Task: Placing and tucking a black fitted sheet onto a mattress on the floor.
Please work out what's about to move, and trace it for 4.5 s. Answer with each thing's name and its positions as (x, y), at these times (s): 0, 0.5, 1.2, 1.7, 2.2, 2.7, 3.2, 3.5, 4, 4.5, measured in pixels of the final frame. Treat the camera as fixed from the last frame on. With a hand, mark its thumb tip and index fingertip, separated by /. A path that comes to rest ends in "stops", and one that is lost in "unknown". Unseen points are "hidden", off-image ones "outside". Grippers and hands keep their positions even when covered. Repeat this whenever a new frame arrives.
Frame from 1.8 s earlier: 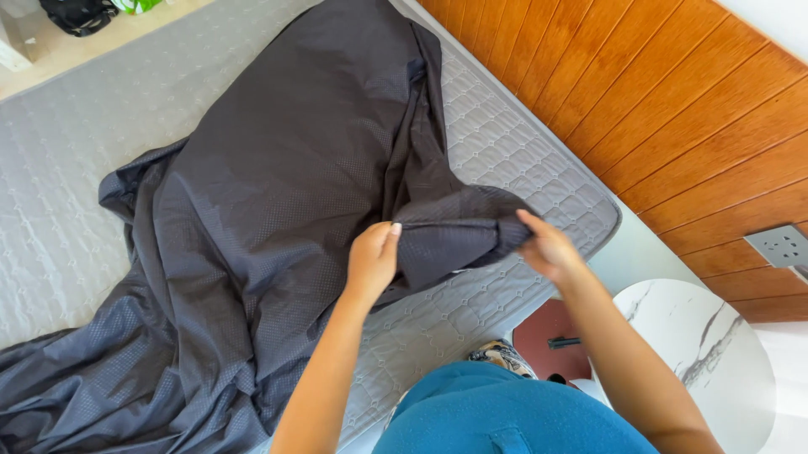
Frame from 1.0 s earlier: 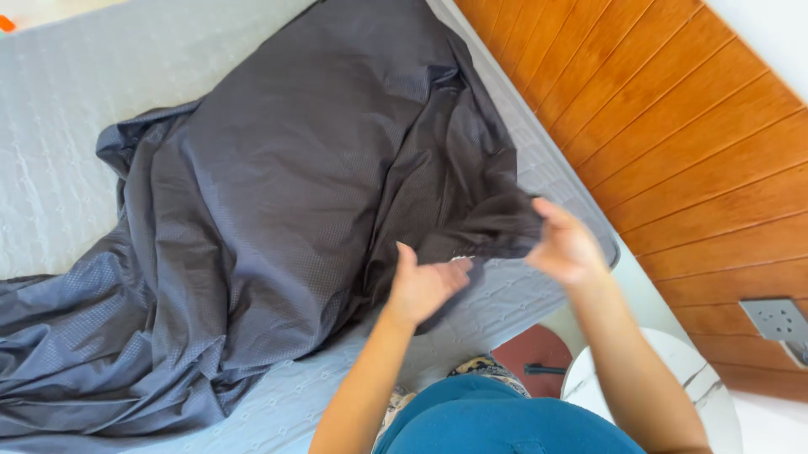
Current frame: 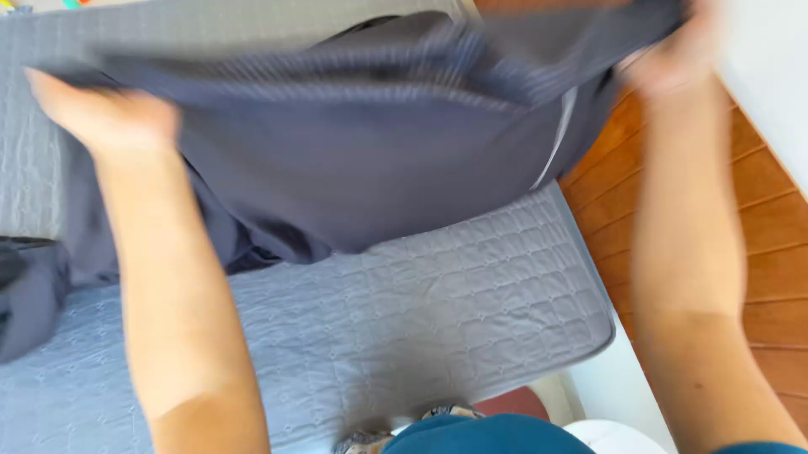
black fitted sheet: (341, 164) (349, 210) (325, 184) (301, 195) (302, 188) (314, 203) stops
left hand: (61, 80)/(101, 30) (313, 325)/(323, 318) (360, 259)/(348, 242) (474, 292)/(519, 251) (495, 252)/(511, 251) (518, 275)/(533, 275) (470, 337)/(493, 313) (503, 311)/(512, 306) (497, 324)/(484, 327) (484, 348)/(492, 344)
right hand: (675, 19)/(617, 16) (541, 270)/(525, 268) (569, 251)/(544, 215) (490, 283)/(482, 261) (492, 344)/(493, 331) (559, 375)/(528, 345) (556, 377)/(535, 356) (539, 383)/(523, 361) (536, 365)/(527, 350) (533, 385)/(522, 359)

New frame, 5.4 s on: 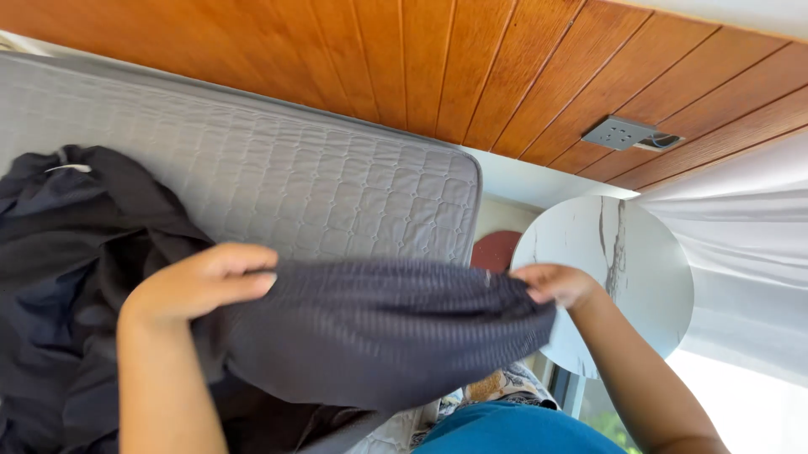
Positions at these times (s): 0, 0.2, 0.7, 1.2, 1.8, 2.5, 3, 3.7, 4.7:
black fitted sheet: (234, 353) (224, 272) (302, 219) (343, 219) (371, 224) (381, 223) (352, 201) (361, 203) (299, 247)
left hand: (266, 286)/(274, 270) (340, 170)/(331, 168) (380, 138)/(374, 136) (392, 140)/(387, 132) (387, 150)/(381, 148) (373, 137)/(362, 126) (407, 148)/(402, 148) (407, 138)/(404, 136) (386, 311)/(379, 301)
right hand: (535, 293)/(502, 288) (483, 213)/(474, 212) (485, 166)/(484, 168) (494, 178)/(482, 183) (478, 180)/(474, 183) (489, 203)/(486, 198) (495, 213)/(491, 209) (497, 235)/(490, 231) (480, 241)/(473, 238)

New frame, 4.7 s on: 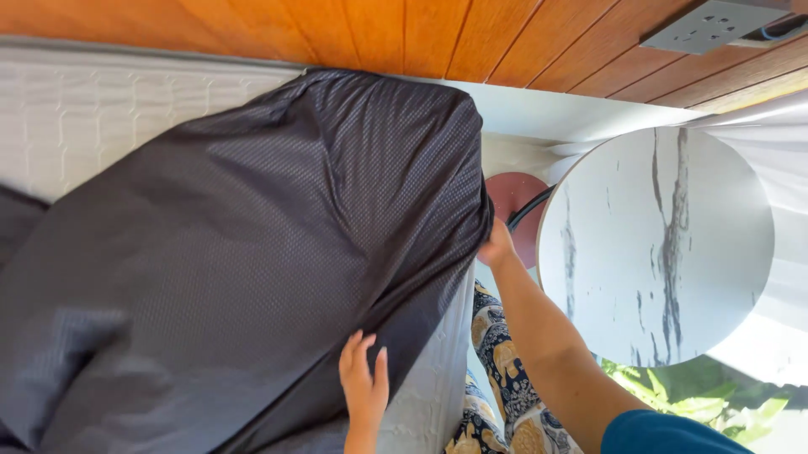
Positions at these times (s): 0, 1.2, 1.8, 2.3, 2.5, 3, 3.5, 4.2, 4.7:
black fitted sheet: (252, 265) (184, 447) outside outside outside outside outside outside outside
left hand: (383, 350)/(371, 337) outside outside outside outside outside outside outside outside
right hand: (483, 214)/(473, 211) (432, 332)/(441, 349) outside outside outside outside outside outside outside

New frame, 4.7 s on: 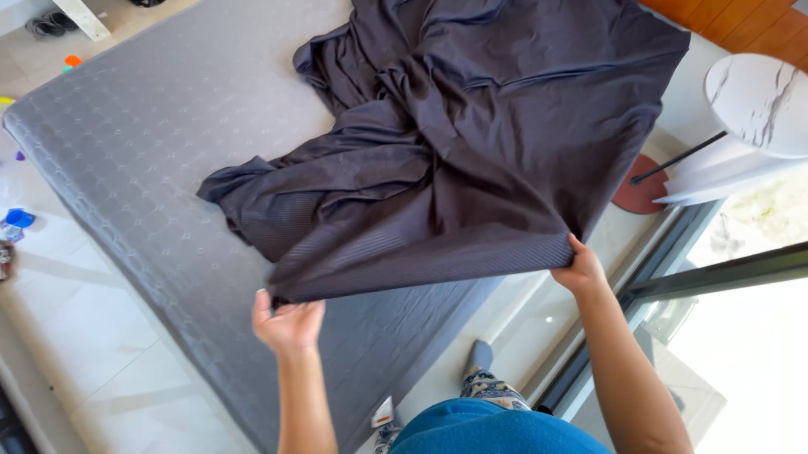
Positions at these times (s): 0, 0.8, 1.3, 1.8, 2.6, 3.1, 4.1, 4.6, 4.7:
black fitted sheet: (467, 145) (415, 143) (419, 132) (378, 189) (325, 236) (310, 266) (358, 289) (356, 288) (351, 296)
left hand: (261, 293)/(293, 270) (269, 331)/(289, 316) (238, 315)/(259, 304) (195, 358)/(236, 353) (154, 365)/(186, 356) (171, 390)/(199, 379) (270, 405)/(274, 400) (266, 408)/(273, 399) (260, 411)/(269, 400)
right hand: (569, 234)/(553, 233) (356, 314)/(341, 331) (383, 304)/(365, 307) (390, 372)/(363, 374) (375, 435)/(365, 425) (373, 438)/(366, 430) (368, 447)/(375, 450) (350, 435)/(356, 442) (351, 435)/(356, 441)

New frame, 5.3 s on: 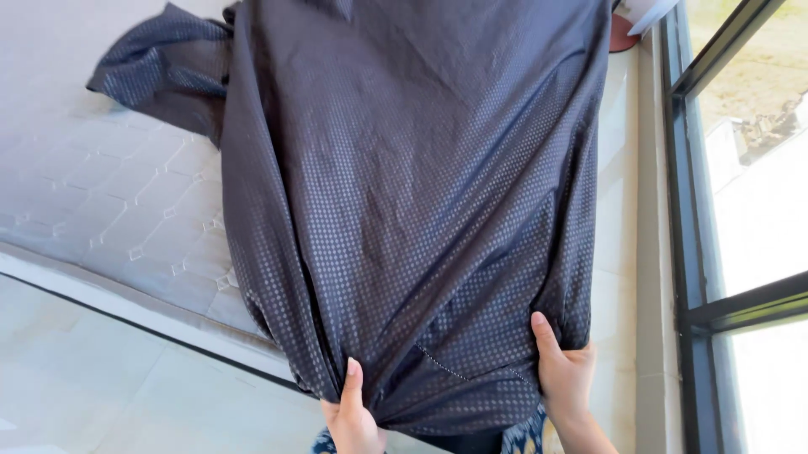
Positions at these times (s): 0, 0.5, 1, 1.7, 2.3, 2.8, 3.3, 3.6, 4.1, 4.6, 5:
black fitted sheet: (410, 183) (407, 219) (397, 228) (398, 240) (401, 233) (398, 235) (397, 209) (393, 208) (398, 192) (378, 198) (408, 179)
left hand: (351, 364)/(343, 342) (353, 379)/(358, 350) (387, 409)/(395, 388) (413, 418)/(421, 397) (377, 418)/(388, 404) (374, 432)/(379, 392) (379, 406)/(381, 386) (378, 402)/(381, 381) (331, 405)/(339, 416) (225, 353)/(266, 316) (296, 225)/(309, 221)
right hand: (540, 314)/(545, 303) (560, 326)/(556, 311) (512, 375)/(499, 379) (507, 382)/(490, 375) (479, 396)/(468, 390) (484, 420)/(464, 410) (472, 409)/(465, 424) (454, 426)/(453, 440) outside/(341, 439) (393, 321)/(400, 292) (383, 312)/(374, 271)

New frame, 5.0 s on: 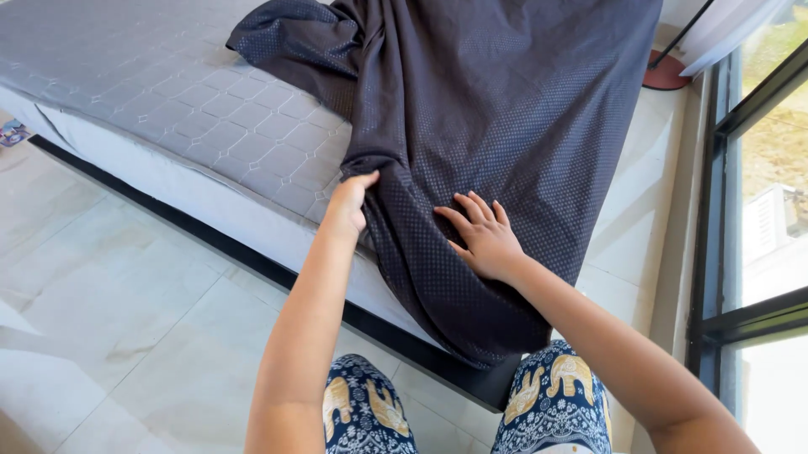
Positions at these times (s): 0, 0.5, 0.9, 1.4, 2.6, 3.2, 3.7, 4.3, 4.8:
black fitted sheet: (480, 139) (462, 152) (474, 135) (464, 140) outside outside outside outside outside
left hand: (375, 168)/(382, 172) (269, 218)/(267, 214) (337, 179)/(307, 149) (395, 196)/(370, 168) (240, 200)/(269, 208) outside outside outside outside
right hand: (445, 241)/(441, 208) (442, 232)/(438, 201) (436, 232)/(436, 196) (431, 233)/(432, 197) (386, 163)/(389, 172) outside outside outside outside

